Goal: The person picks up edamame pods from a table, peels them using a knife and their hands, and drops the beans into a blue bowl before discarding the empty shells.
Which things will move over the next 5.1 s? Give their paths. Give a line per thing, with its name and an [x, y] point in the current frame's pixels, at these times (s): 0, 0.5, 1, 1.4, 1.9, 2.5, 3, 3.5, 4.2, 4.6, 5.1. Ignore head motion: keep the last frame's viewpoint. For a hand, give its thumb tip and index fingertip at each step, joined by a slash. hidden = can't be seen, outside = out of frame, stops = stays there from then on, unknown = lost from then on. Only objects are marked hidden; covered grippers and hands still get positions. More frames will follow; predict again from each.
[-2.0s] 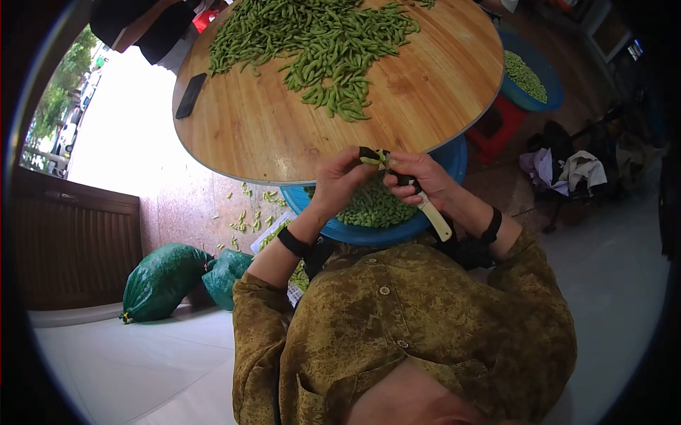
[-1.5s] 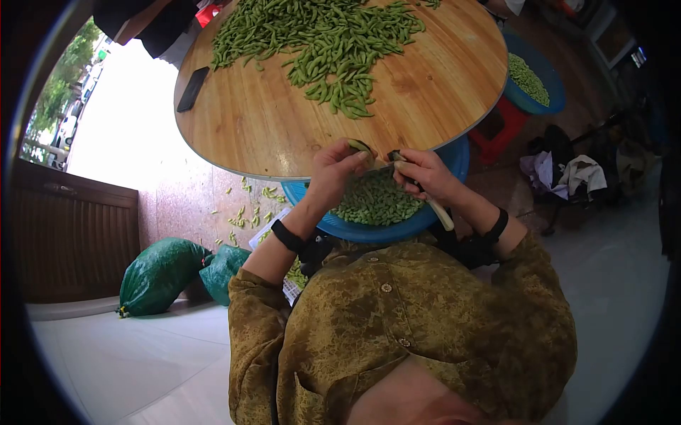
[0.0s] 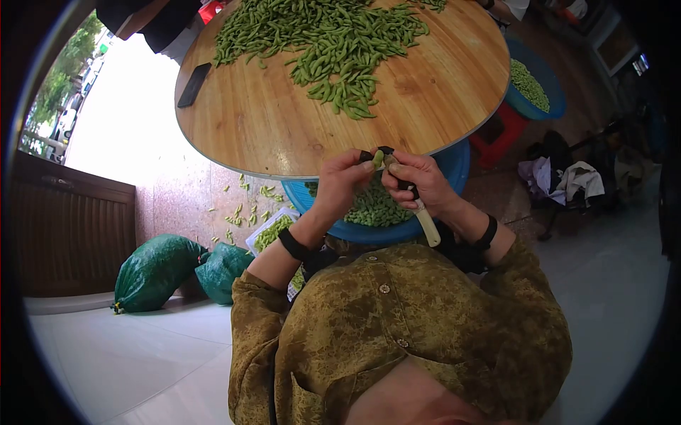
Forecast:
knife with a cream handle: [416, 205] [427, 207] [426, 210] [429, 212] [430, 210] [432, 207] [425, 201] [433, 209] [427, 206] [423, 190] [421, 193]
green edamame pod: [378, 159] [388, 165] [385, 162] [381, 169] [391, 171] [392, 173] [387, 176] [394, 179] hidden hidden hidden
green edamame pod: hidden hidden hidden hidden hidden hidden hidden hidden hidden [367, 118] [384, 139]
left hand: [368, 163]/[374, 163] [385, 170]/[385, 166] [380, 171]/[376, 166] [374, 160]/[380, 167] [385, 171]/[387, 177] [384, 171]/[388, 172] [380, 174]/[383, 171] [378, 187]/[380, 171] [347, 120]/[354, 111] [363, 125]/[362, 124] [377, 143]/[375, 146]
right hand: [396, 166]/[379, 160] [400, 177]/[393, 179] [402, 166]/[392, 168] [397, 185]/[393, 179] [395, 181]/[403, 168] [392, 177]/[397, 172] [394, 180]/[392, 175] [402, 187]/[398, 177] [396, 180]/[391, 177] [406, 153]/[393, 144] [401, 155]/[380, 136]

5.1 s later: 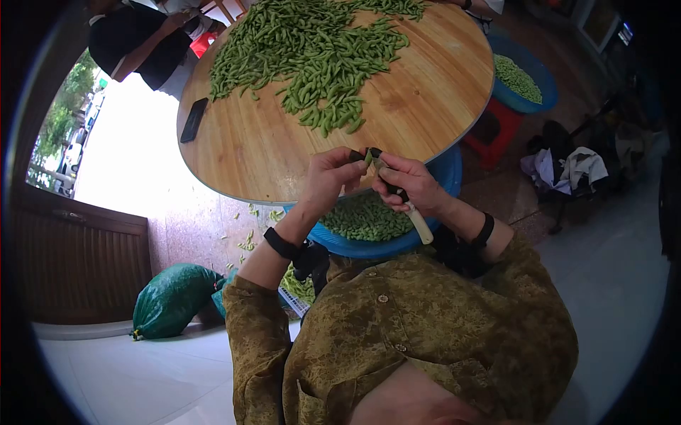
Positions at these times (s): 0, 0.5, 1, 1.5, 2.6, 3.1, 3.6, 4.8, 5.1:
knife with a cream handle: [409, 206] [412, 206] [420, 213] [412, 209] [413, 218] [414, 218] [416, 218] [423, 209] [420, 199]
green edamame pod: [368, 158] [371, 169] [384, 173] [380, 171] [372, 179] [376, 181] [381, 191] hidden hidden
green edamame pod: [355, 125] [355, 125] [355, 125] [355, 125] [355, 125] [355, 125] [355, 125] [359, 123] [378, 146]
left hand: [363, 163]/[362, 166] [360, 167]/[366, 163] [373, 170]/[374, 166] [373, 180]/[374, 171] [369, 184]/[371, 186] [370, 186]/[371, 181] [372, 186]/[374, 189] [353, 126]/[348, 124] [374, 154]/[370, 152]
right hand: [385, 172]/[365, 156] [387, 182]/[369, 173] [393, 181]/[383, 181] [384, 182]/[382, 184] [388, 190]/[369, 181] [386, 191]/[368, 179] [384, 204]/[383, 196] [395, 181]/[396, 188] [400, 161]/[386, 156]

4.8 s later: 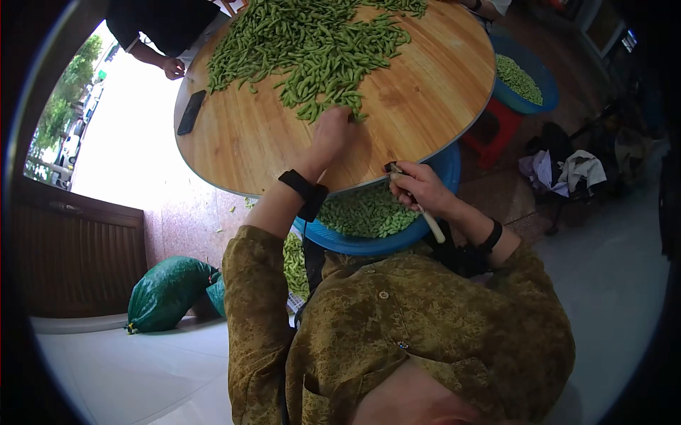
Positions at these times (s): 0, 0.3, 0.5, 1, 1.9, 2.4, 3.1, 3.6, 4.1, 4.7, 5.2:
knife with a cream handle: [420, 207] [417, 197] [413, 203] [411, 203] [420, 213] [407, 215] [432, 204] [426, 210] [420, 210] [418, 206] [409, 198]
green edamame pod: [358, 118] [377, 142] [377, 151] [373, 156] [376, 168] [371, 163] [391, 166] hidden hidden hidden hidden
green edamame pod: hidden hidden hidden hidden hidden hidden hidden hidden hidden [324, 129] [363, 151]
left hand: [351, 121]/[346, 119] [371, 150]/[367, 148] [372, 161]/[368, 164] [368, 164]/[367, 160] [374, 177]/[364, 168] [370, 163]/[368, 164] [378, 202]/[392, 185] [297, 224]/[290, 225] [323, 126]/[328, 121] [319, 134]/[320, 127] [356, 162]/[354, 158]
right hand: [392, 177]/[393, 184] [398, 158]/[384, 152] [392, 165]/[373, 154] [388, 171]/[370, 161] [395, 175]/[376, 171] [384, 177]/[376, 175] [407, 169]/[391, 160] [398, 178]/[385, 177] [392, 180]/[379, 180] [391, 176]/[377, 174] [387, 159]/[371, 155]

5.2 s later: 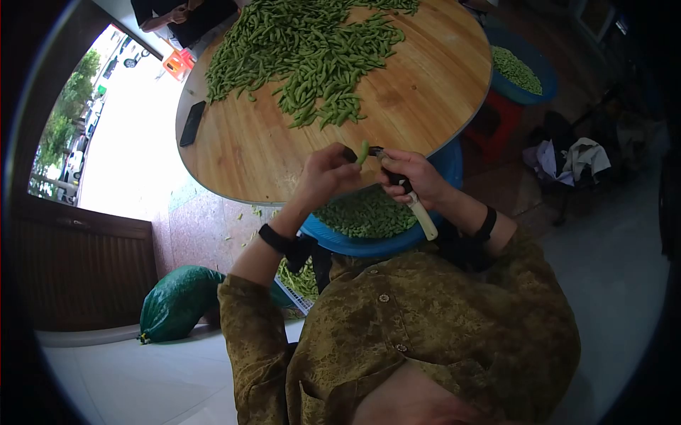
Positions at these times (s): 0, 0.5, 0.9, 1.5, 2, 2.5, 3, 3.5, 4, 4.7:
knife with a cream handle: [411, 198] [412, 204] [414, 206] [412, 207] [413, 202] [400, 184] [389, 189] [400, 190] [422, 205] [408, 203]
green edamame pod: [363, 153] [367, 162] [368, 166] [370, 159] [371, 161] [375, 178] [374, 189] hidden hidden hidden
left hand: [356, 164]/[354, 161] [361, 177]/[363, 174] [359, 179]/[361, 177] [367, 172]/[362, 163] [362, 166]/[369, 175] [373, 188]/[371, 191] [368, 199]/[374, 196] [372, 207]/[368, 195] [319, 130]/[316, 126] [361, 165]/[359, 168]
right hand: [387, 160]/[371, 157] [386, 170]/[365, 165] [387, 172]/[367, 167] [386, 163]/[372, 163] [386, 168]/[379, 173] [380, 185]/[382, 172] [379, 191]/[383, 180] [382, 190]/[385, 177] [382, 193]/[385, 189] [383, 169]/[366, 168]

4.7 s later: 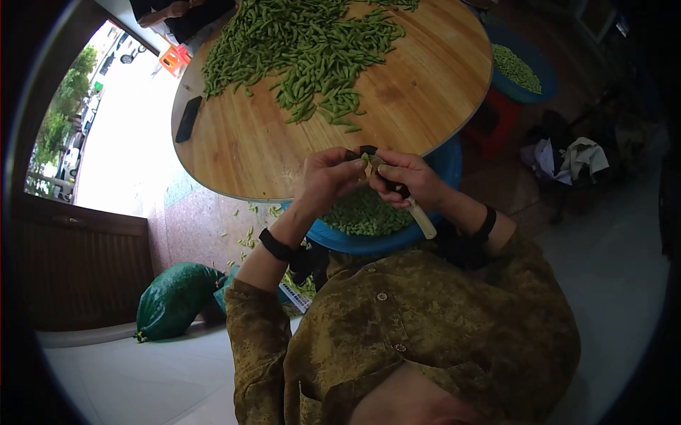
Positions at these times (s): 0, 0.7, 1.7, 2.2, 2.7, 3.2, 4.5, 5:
knife with a cream handle: [409, 201] [411, 201] [410, 211] [413, 198] [410, 197] [407, 200] [413, 215] [411, 214]
green edamame pod: [366, 160] [369, 161] [367, 157] [376, 163] [381, 175] [377, 181] [369, 181] [368, 182]
left hand: [360, 162]/[359, 165] [360, 163]/[362, 157] [361, 159]/[358, 162] [368, 164]/[368, 171] [377, 186]/[374, 177] [370, 183]/[370, 176] [363, 183]/[367, 180] [361, 185]/[366, 181]
right hand: [383, 166]/[366, 165] [387, 175]/[367, 167] [388, 167]/[373, 165] [384, 166]/[383, 169] [384, 173]/[384, 175] [384, 183]/[381, 182] [383, 190]/[365, 186] [383, 193]/[362, 179]

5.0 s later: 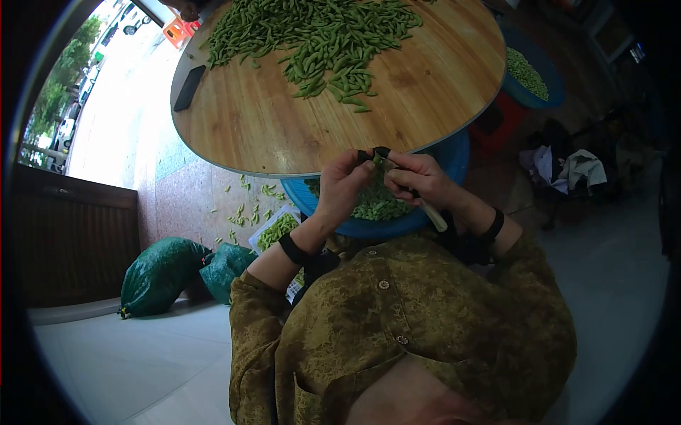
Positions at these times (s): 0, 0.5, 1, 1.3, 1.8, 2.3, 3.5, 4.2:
knife with a cream handle: [419, 200] [420, 193] [430, 195] [429, 194] [430, 183] [418, 190] [426, 190] [429, 182]
green edamame pod: [378, 163] [381, 174] [356, 169] hidden hidden hidden hidden hidden
green edamame pod: [362, 109] [362, 109] [362, 109] [362, 109] [364, 103] [382, 142] [362, 157] hidden
left hand: [370, 166]/[375, 162] [374, 166]/[379, 167] [350, 169]/[351, 168] [316, 169]/[316, 165] [365, 108]/[360, 103] [377, 144]/[379, 152] [356, 159]/[355, 165] [350, 104]/[352, 98]
right hand: [393, 175]/[372, 159] [394, 184]/[379, 170] [391, 178]/[387, 171] [391, 173]/[390, 172] [408, 151]/[401, 152] [397, 157]/[378, 142] [389, 168]/[383, 161] [408, 148]/[399, 148]

